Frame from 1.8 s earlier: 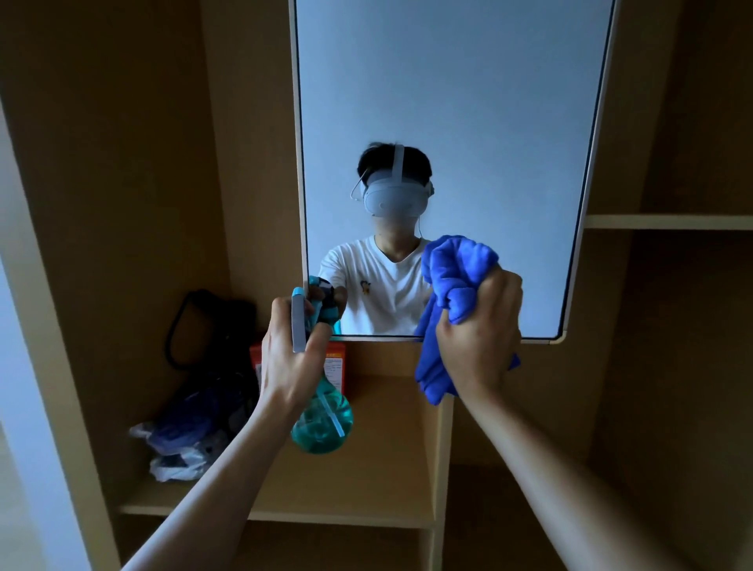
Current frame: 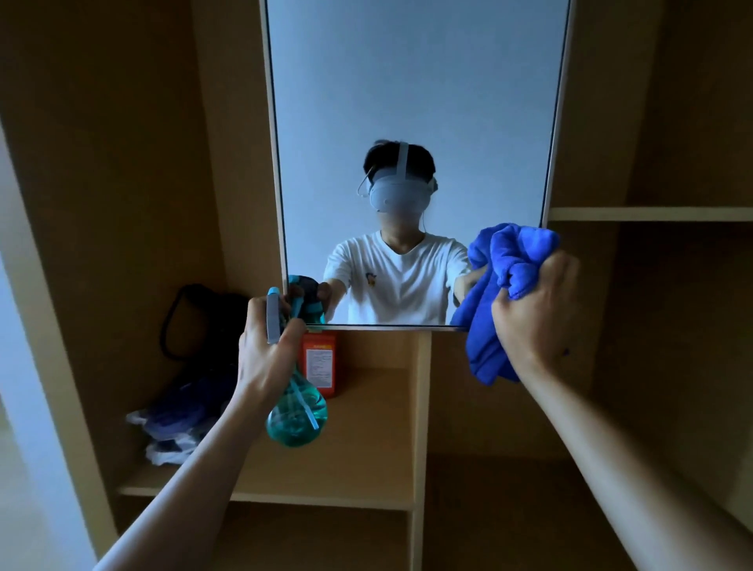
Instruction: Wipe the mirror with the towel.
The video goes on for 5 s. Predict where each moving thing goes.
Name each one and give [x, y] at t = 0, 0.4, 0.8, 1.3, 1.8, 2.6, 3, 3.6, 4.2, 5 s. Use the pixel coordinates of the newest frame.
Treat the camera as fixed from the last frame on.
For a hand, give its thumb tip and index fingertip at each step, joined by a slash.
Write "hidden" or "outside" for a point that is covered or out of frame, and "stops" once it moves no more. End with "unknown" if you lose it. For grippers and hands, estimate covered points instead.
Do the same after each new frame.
blue towel: [499, 288] [376, 295] [297, 312] [455, 327] [522, 361] [465, 397] [377, 381] [288, 394] [306, 410] [337, 271]
teal spray bottle: hidden [286, 389] [272, 392] [286, 388] [296, 394] [291, 400] [283, 403] [224, 408] [241, 444] [240, 242]
right hand: [517, 282]/[542, 273] [379, 290]/[396, 260] [281, 316]/[308, 286] [464, 333]/[468, 302] [531, 356]/[555, 329] [472, 355]/[477, 356] [391, 345]/[398, 340] [296, 356]/[295, 345] [290, 370]/[286, 348] [326, 250]/[338, 218]

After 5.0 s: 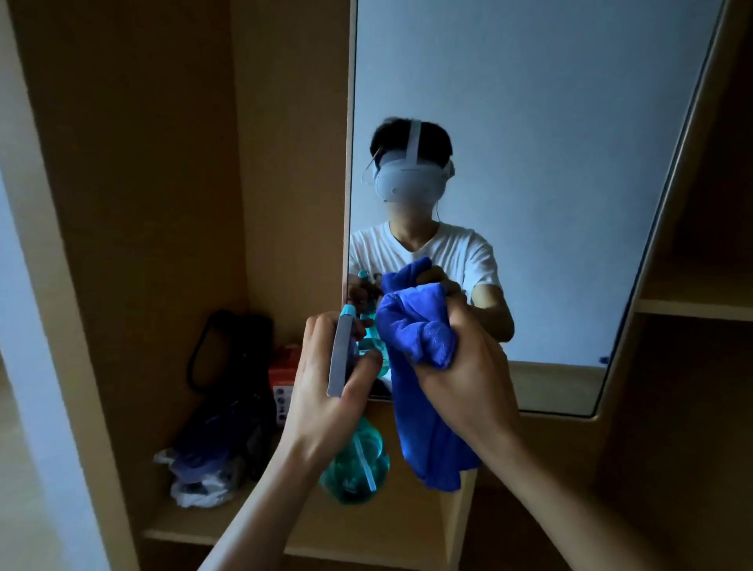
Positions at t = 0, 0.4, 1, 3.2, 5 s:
blue towel: [419, 371] [444, 176] outside outside outside
teal spray bottle: [335, 362] [356, 226] outside outside outside
right hand: [406, 343]/[420, 310] [423, 150]/[438, 108] outside outside outside

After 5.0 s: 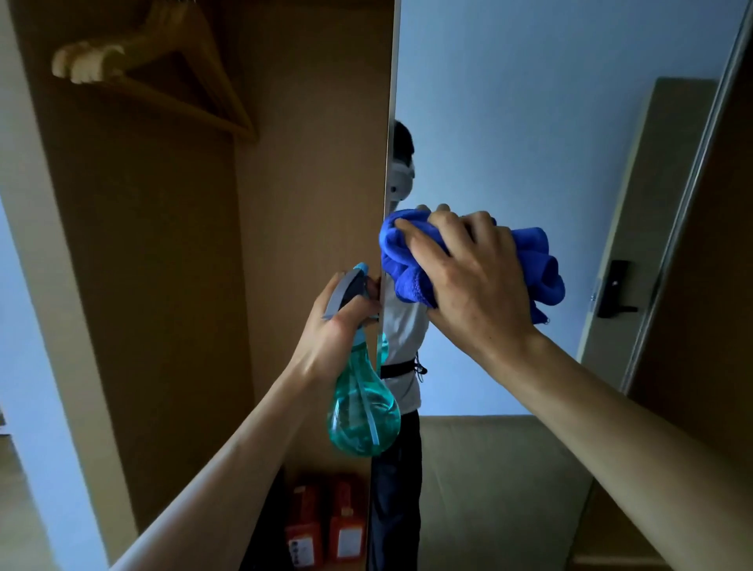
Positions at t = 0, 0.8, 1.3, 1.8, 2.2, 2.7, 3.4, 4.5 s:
blue towel: [471, 261] [461, 358] [453, 394] [441, 472] [435, 515] outside outside outside
teal spray bottle: [364, 383] [365, 438] [363, 483] [368, 538] outside outside outside outside
left hand: [378, 303]/[368, 281] [370, 349]/[375, 352] [365, 394]/[368, 389] [368, 456]/[368, 454] [366, 499]/[363, 499] [361, 563]/[367, 554] outside outside
right hand: [435, 275]/[414, 222] [417, 378]/[402, 325] [415, 398]/[400, 355] [408, 484]/[393, 443] [404, 533]/[390, 487] outside/[385, 545] outside outside

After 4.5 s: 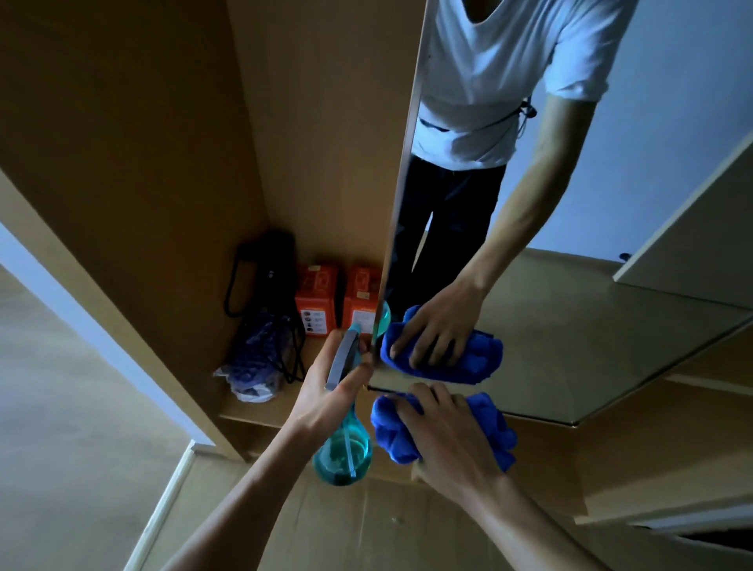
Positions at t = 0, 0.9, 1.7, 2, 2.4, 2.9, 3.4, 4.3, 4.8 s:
blue towel: [442, 429] [611, 228] hidden hidden hidden hidden hidden hidden hidden
teal spray bottle: [342, 430] [377, 288] hidden hidden hidden hidden hidden hidden hidden
left hand: [377, 368]/[377, 338] [466, 136]/[443, 120] unknown
right hand: [426, 460]/[399, 411] [567, 284]/[526, 155] unknown

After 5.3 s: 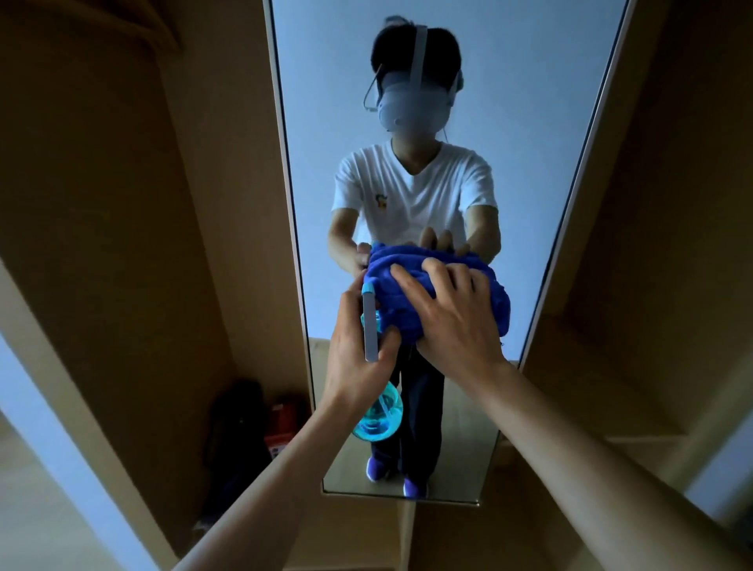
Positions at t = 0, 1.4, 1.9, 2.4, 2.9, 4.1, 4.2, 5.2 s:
blue towel: [433, 294] [425, 482] [424, 520] [436, 511] [448, 449] [567, 181] [590, 140] outside
teal spray bottle: [375, 389] [395, 545] outside [400, 563] [404, 517] [505, 289] [521, 258] outside
left hand: [391, 329]/[372, 276] [399, 507]/[382, 467] [397, 540]/[386, 503] [410, 519]/[400, 514] [419, 462]/[408, 445] [543, 195]/[521, 160] [563, 147]/[539, 104] outside
right hand: [423, 315]/[406, 266] [409, 494]/[402, 461] [409, 532]/[398, 497] [422, 526]/[411, 490] [440, 479]/[426, 424] [566, 212]/[552, 146] [583, 167]/[575, 94] outside

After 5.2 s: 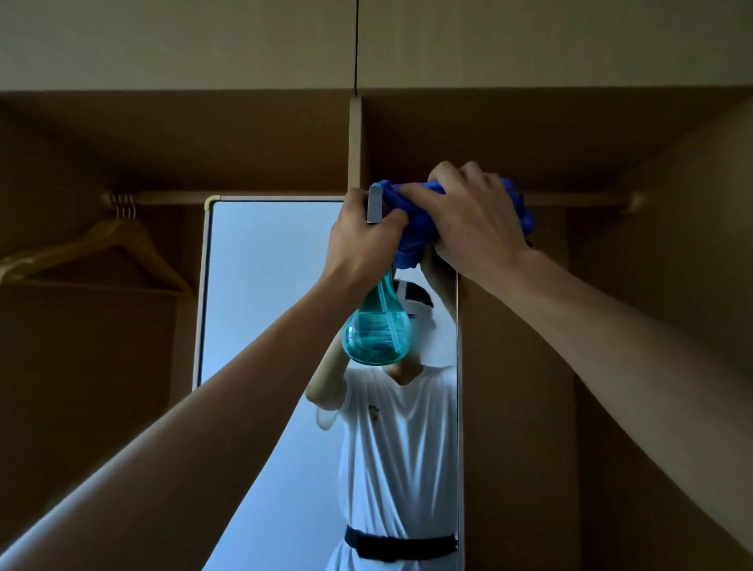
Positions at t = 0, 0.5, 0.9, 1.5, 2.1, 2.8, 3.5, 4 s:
blue towel: [438, 218] [440, 244] [439, 288] [443, 394] [442, 539] outside outside outside
teal spray bottle: [376, 304] [379, 333] [376, 385] [380, 509] outside outside outside outside
left hand: [398, 213]/[387, 204] [396, 253]/[387, 237] [395, 308]/[389, 288] [393, 428]/[382, 380] outside/[375, 523] outside outside outside
right hand: [434, 223]/[408, 182] [432, 257]/[412, 211] [420, 314]/[414, 260] [412, 416]/[414, 361] [408, 567]/[407, 502] outside outside outside

